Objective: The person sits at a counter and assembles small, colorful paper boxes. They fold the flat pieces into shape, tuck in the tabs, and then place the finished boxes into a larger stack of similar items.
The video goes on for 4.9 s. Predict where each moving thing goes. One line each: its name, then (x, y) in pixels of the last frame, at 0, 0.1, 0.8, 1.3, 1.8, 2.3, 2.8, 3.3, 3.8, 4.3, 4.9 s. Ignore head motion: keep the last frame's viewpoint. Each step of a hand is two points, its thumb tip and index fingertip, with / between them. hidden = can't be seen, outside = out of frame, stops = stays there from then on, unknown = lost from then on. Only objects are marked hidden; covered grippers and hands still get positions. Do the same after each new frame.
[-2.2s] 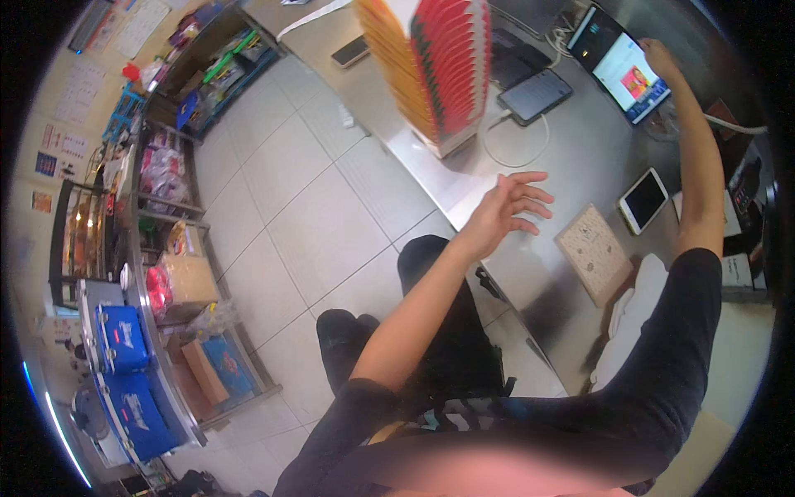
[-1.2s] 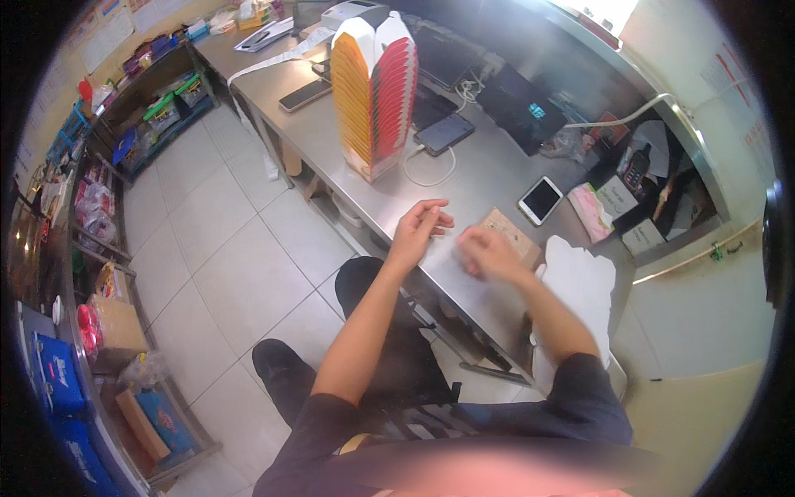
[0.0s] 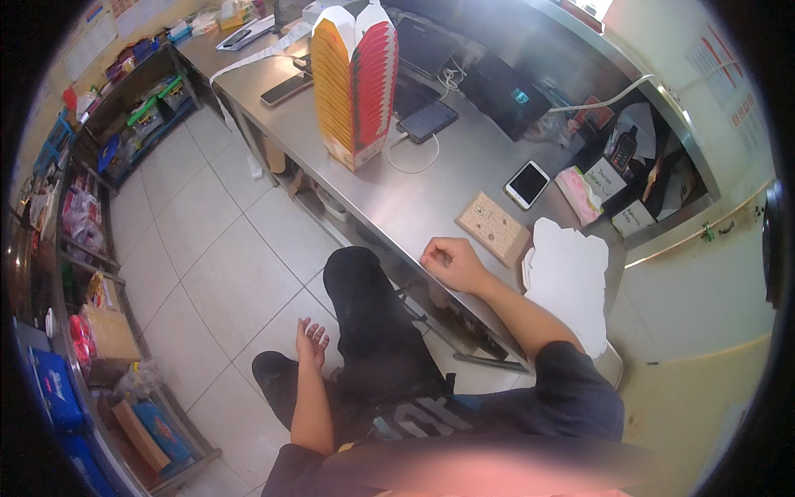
stack of flat white box blanks: (566, 281) (566, 281) (566, 281) (566, 281) (566, 281) (566, 281) (566, 281) (563, 301) (560, 314) (559, 317) (541, 305)
left hand: (297, 319)/(309, 320) (298, 319)/(309, 319) (298, 319)/(310, 325) (299, 318)/(310, 325) (297, 318)/(308, 322) (294, 320)/(305, 322) (296, 320)/(299, 323) (422, 293)/(419, 286) (537, 303)/(523, 277) (541, 301)/(539, 271) (519, 295)/(504, 267)
right hand: (423, 262)/(426, 262) (423, 260)/(428, 261) (423, 263)/(428, 263) (423, 262)/(427, 263) (422, 263)/(427, 262) (423, 264)/(427, 262) (549, 219)/(539, 211) (524, 342)/(549, 312) (522, 369)/(547, 342) (542, 357)/(570, 331) (578, 306)/(589, 295)

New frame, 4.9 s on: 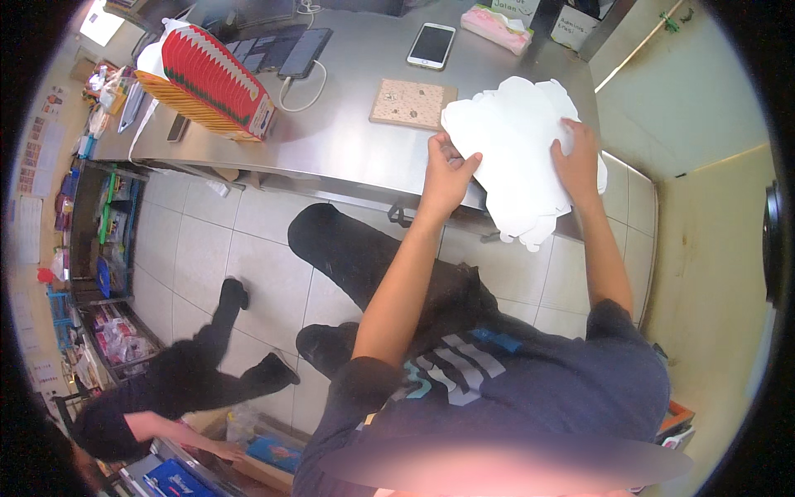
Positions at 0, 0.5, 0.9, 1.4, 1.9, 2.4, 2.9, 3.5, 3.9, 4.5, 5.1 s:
stack of flat white box blanks: (517, 155) (508, 150) (509, 149) (511, 149) (532, 136) (538, 122) (414, 151) (371, 264) (352, 266) (350, 267) (493, 141)
left hand: (479, 156)/(451, 136) (457, 148)/(437, 132) (463, 153)/(436, 129) (465, 157)/(442, 119) (484, 153)/(458, 113) (473, 123)/(436, 86) (384, 202)/(346, 176) (370, 302)/(350, 295) (356, 298)/(339, 291) (355, 303)/(342, 295) (358, 290)/(352, 269)
right hand: (557, 139)/(564, 123) (541, 124)/(546, 125) (540, 122)/(555, 106) (558, 118)/(568, 106) (582, 97)/(594, 90) (602, 104)/(615, 83) (492, 136)/(500, 93) (397, 237)/(400, 202) (376, 233)/(371, 189) (351, 236)/(347, 197) (527, 109)/(537, 80)

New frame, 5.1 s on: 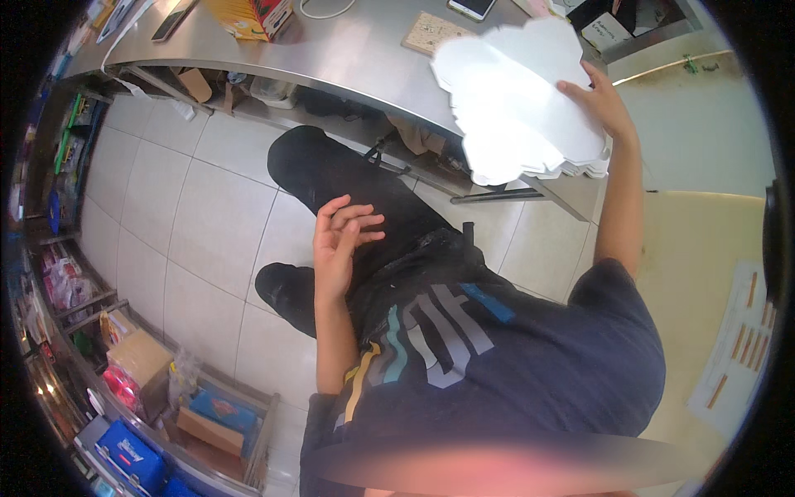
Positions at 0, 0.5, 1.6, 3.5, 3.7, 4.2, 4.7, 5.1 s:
colorful folding paper box: hidden hidden (243, 196) (269, 243) (264, 242) (248, 252) (235, 247) (270, 250)
left hand: (353, 220)/(347, 196) (366, 217)/(360, 195) (236, 286)/(216, 273) (256, 246)/(240, 242) (233, 258)/(222, 256) (242, 257)/(225, 255) (238, 268)/(212, 273) (241, 267)/(235, 265)
right hand: (559, 81)/(568, 61) (540, 101)/(565, 68) (273, 290)/(235, 227) (250, 241)/(244, 234) (246, 236)/(229, 204) (243, 247)/(243, 247) (261, 230)/(264, 223) (247, 241)/(222, 210)

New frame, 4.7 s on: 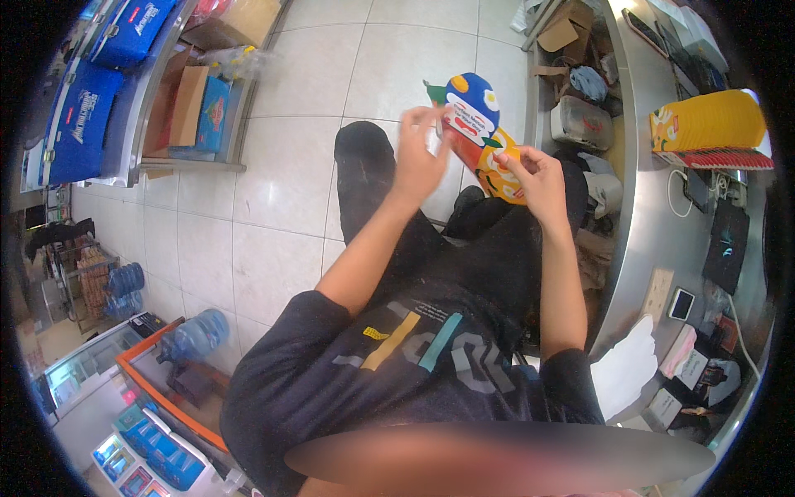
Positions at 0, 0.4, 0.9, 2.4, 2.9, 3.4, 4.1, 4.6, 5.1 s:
colorful folding paper box: (477, 134) (491, 180) (480, 137) (484, 172) (487, 157) (496, 187) (486, 185) (490, 184) (486, 191)
left hand: (453, 138)/(444, 107) (463, 145)/(461, 137) (443, 146)/(437, 135) (471, 173)/(478, 154) (471, 150)/(477, 146) (472, 155)/(501, 169) (494, 185)/(495, 176) (495, 179)/(497, 175) (492, 187)/(497, 173)
right hand: (501, 164)/(502, 163) (496, 154)/(527, 125) (517, 166)/(527, 158) (498, 206)/(498, 198) (494, 208)/(503, 191) (535, 166)/(535, 168) (518, 169)/(530, 156) (508, 174)/(521, 163) (516, 178)/(527, 169)

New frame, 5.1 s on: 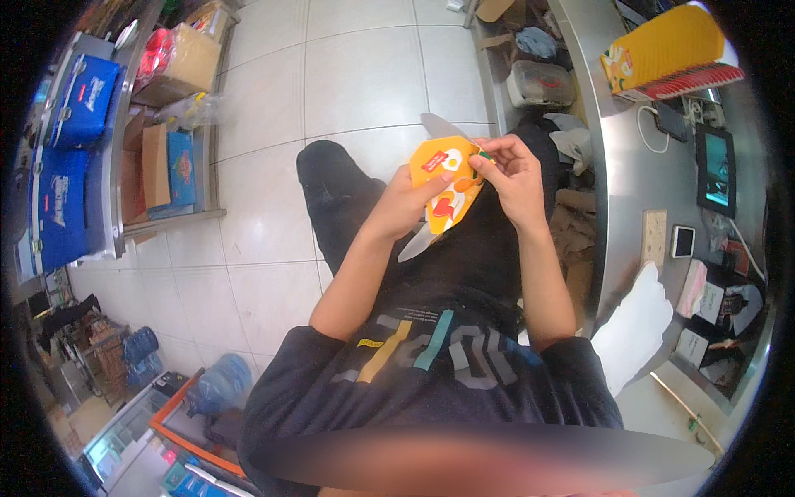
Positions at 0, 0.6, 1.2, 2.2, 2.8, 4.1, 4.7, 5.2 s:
colorful folding paper box: (445, 181) (437, 184) (443, 178) (426, 142) (420, 164) (416, 147) (419, 167) (425, 195)
left hand: (449, 176)/(453, 160) (440, 176)/(444, 158) (434, 159)/(447, 155) (422, 150)/(431, 149) (419, 172)/(433, 162) (403, 146)/(423, 150) (415, 171)/(426, 158) (421, 175)/(430, 176)
right hand: (471, 161)/(481, 148) (465, 164)/(465, 155) (453, 171)/(471, 140) (452, 169)/(459, 166) (446, 187)/(457, 149) (436, 170)/(448, 171) (436, 184)/(444, 158) (444, 181)/(441, 166)

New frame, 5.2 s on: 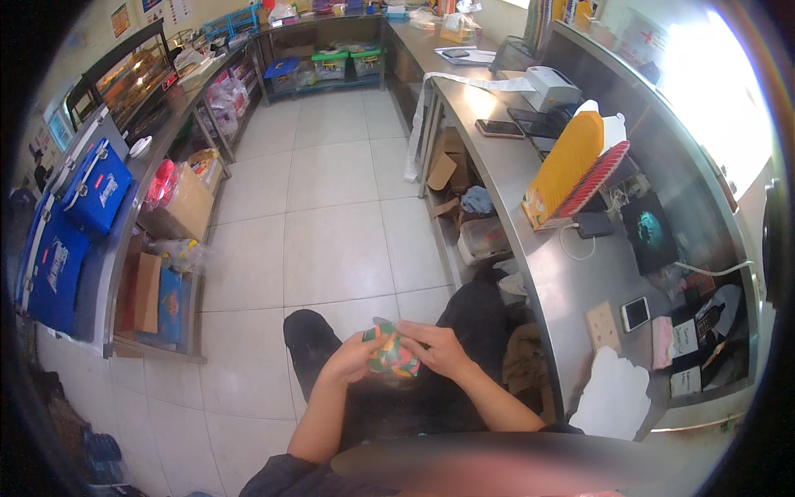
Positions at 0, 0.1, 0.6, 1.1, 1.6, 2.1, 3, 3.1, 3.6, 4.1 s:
colorful folding paper box: (391, 352) (391, 353) (396, 350) (393, 353) (392, 356) (399, 346) (460, 323) (487, 323) (578, 336) (574, 295)
stack of nested red and yellow paper boxes: (575, 168) (575, 168) (575, 168) (575, 168) (575, 168) (575, 168) (575, 168) (575, 168) (568, 166) (440, 346)
left hand: (387, 336)/(395, 337) (390, 339)/(396, 339) (393, 338)/(398, 339) (392, 339)/(398, 340) (390, 345)/(398, 345) (393, 353)/(405, 336) (441, 351)/(429, 317) (465, 341)/(471, 295) (565, 208)/(539, 158) (394, 345)/(431, 328)
right hand: (405, 339)/(402, 327) (403, 342)/(401, 328) (405, 339)/(411, 325) (411, 338)/(416, 332) (413, 345)/(411, 333) (406, 363)/(405, 310) (463, 357)/(479, 323) (485, 362)/(490, 345) (600, 362)/(597, 342) (595, 351)/(589, 337)

